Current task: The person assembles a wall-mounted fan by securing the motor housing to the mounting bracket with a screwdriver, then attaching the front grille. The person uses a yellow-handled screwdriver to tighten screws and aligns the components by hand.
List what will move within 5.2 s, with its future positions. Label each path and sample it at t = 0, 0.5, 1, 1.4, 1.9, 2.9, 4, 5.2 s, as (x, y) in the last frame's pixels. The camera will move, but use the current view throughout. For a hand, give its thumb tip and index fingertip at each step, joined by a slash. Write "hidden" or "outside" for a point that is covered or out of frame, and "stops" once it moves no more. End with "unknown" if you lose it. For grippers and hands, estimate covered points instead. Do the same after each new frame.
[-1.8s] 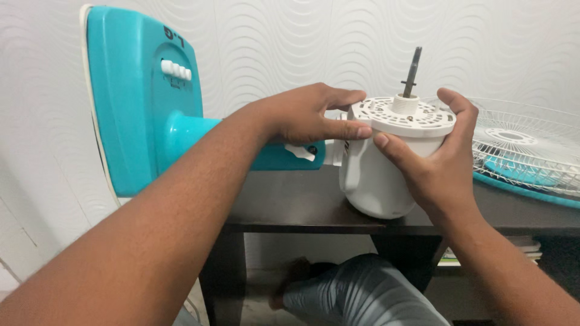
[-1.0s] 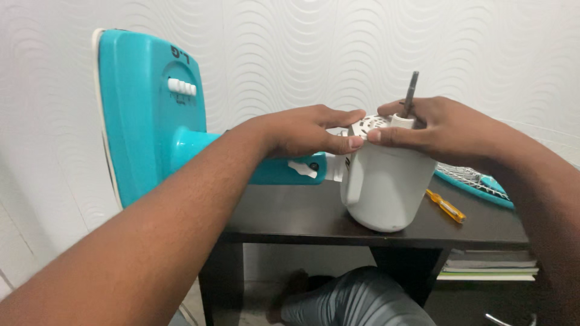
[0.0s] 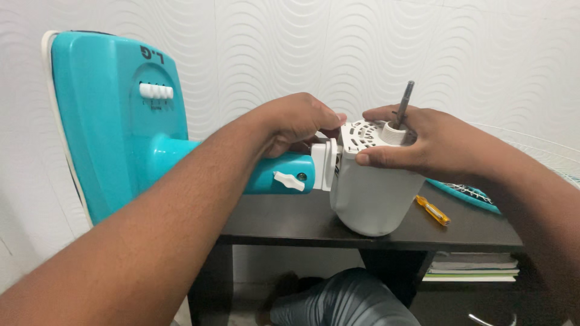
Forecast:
teal fan body with white motor housing: (177, 156) (170, 166) (174, 162) (174, 158) (181, 164) (223, 164) (212, 177) (206, 164)
left hand: (342, 118)/(342, 133) (341, 128)/(343, 138) (352, 133)/(343, 145) (357, 133)/(347, 145) (358, 141)/(351, 149) (441, 126)/(397, 126) (429, 144)/(393, 156) (423, 152)/(396, 146)
right hand: (359, 160)/(378, 122) (352, 177)/(373, 129) (355, 178)/(377, 130) (356, 182)/(378, 133) (357, 185)/(381, 136) (393, 169)/(421, 126) (435, 179)/(416, 157) (424, 150)/(385, 167)

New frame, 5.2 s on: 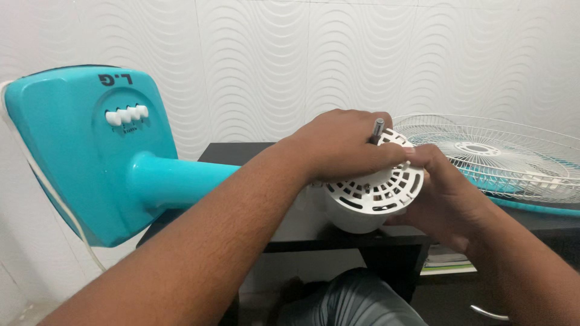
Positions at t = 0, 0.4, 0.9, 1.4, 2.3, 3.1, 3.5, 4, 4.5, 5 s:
teal fan body with white motor housing: (195, 181) (192, 177) (190, 171) (154, 209) (299, 272) (301, 288) (304, 282) (295, 282) (288, 282) (282, 291)
left hand: (404, 151)/(380, 146) (394, 148)/(378, 150) (388, 132)/(381, 146) (378, 113)/(365, 126) (335, 122)/(328, 139) (358, 130)/(333, 144) (360, 134)/(332, 147) (344, 126)/(335, 143) (325, 109)/(341, 134) (316, 106)/(265, 67)
right hand: (406, 149)/(372, 167) (405, 144)/(381, 160) (394, 164)/(391, 151) (400, 133)/(389, 156) (375, 142)/(364, 148) (392, 142)/(370, 150) (387, 143)/(369, 147) (392, 155)/(378, 151) (412, 164)/(397, 153) (425, 145)/(405, 134)

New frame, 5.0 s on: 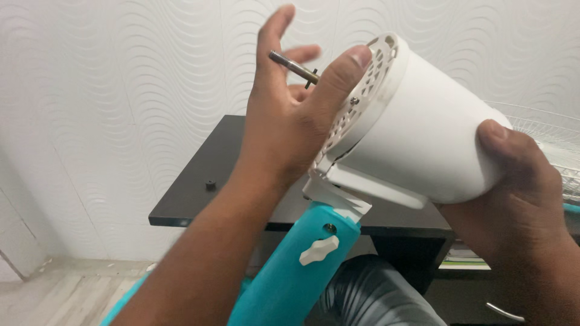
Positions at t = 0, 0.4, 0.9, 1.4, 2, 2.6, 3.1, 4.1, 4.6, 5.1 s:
teal fan body with white motor housing: (299, 267) (292, 260) (295, 263) (300, 270) (295, 259) (306, 236) (310, 242) (308, 249) (334, 249) (342, 248)
left hand: (357, 68)/(296, 28) (384, 116)/(335, 62) (399, 104)/(338, 58) (401, 97)/(329, 53) outside (293, 30)/(320, 71) (306, 84)/(319, 104) (347, 109)/(326, 78) (345, 156)/(343, 119) (341, 187)/(330, 167)
right hand: (474, 124)/(444, 113) (454, 122)/(438, 100) (483, 105)/(438, 104) (496, 117)/(450, 111) (466, 90)/(435, 81) (386, 144)/(423, 80) (361, 172)/(405, 109) (383, 155)/(403, 122) (396, 167)/(401, 150) (412, 176)/(414, 143)

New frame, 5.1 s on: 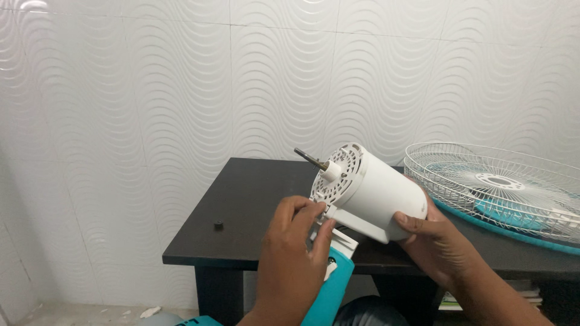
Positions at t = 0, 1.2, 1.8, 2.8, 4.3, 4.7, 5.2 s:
teal fan body with white motor housing: (335, 281) (325, 289) (189, 233) (239, 190) (259, 178) (262, 182) (263, 182)
yellow-handled screwdriver: hidden hidden hidden hidden (411, 216) (424, 237) (423, 237)
left hand: (331, 224)/(322, 206) (365, 215)/(335, 210) (364, 215)/(321, 154) (330, 197)/(330, 163) (355, 193)/(355, 158) (350, 204)/(356, 153) (348, 209)/(353, 153)
right hand: (394, 213)/(397, 183) (407, 194)/(391, 192) (392, 210)/(382, 197) (399, 209)/(392, 204) (418, 225)/(419, 225) (418, 234)/(427, 229) (413, 239)/(421, 224)

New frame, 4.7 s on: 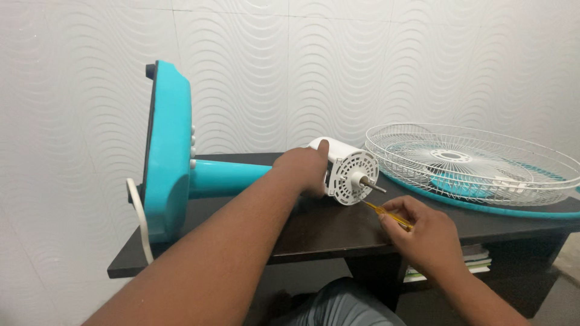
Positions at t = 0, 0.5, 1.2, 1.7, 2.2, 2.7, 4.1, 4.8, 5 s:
yellow-handled screwdriver: (388, 215) (388, 214) (380, 209) (381, 205) (372, 207) (372, 207) (366, 201) (416, 199) (397, 194)
right hand: (382, 213)/(389, 207) (378, 218)/(384, 203) (379, 217)/(381, 203) (379, 204)/(385, 211) (375, 213)/(388, 220) (379, 201)/(378, 222) (374, 198)/(367, 208) (421, 205)/(421, 204) (403, 197)/(409, 191)

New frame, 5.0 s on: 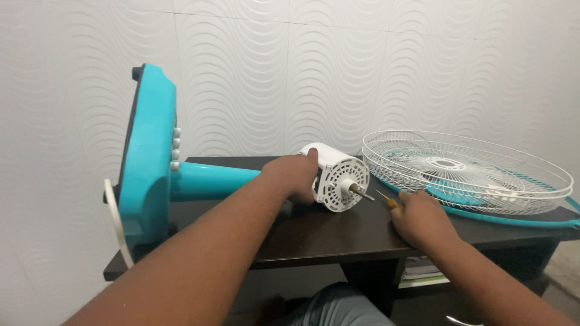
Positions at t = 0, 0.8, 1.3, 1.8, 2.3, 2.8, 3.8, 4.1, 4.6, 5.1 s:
teal fan body with white motor housing: (216, 181) (222, 181) (219, 176) (199, 173) (199, 174) (199, 170) (202, 173) (201, 173) stops
yellow-handled screwdriver: (391, 203) (383, 201) (385, 199) hidden hidden hidden (406, 218) stops
left hand: (309, 199)/(310, 151) (305, 190)/(304, 149) (305, 193)/(302, 152) (288, 197)/(306, 144) (286, 202)/(266, 181) (283, 201)/(266, 180) (280, 204)/(268, 184) stops
right hand: (397, 206)/(403, 200) (391, 199)/(391, 203) (388, 206)/(396, 200) (367, 184)/(365, 205) (360, 189)/(349, 205) (352, 189)/(341, 200) (355, 196)/(352, 214) (347, 199)/(357, 206) (350, 198)/(358, 210) (351, 199)/(362, 207)

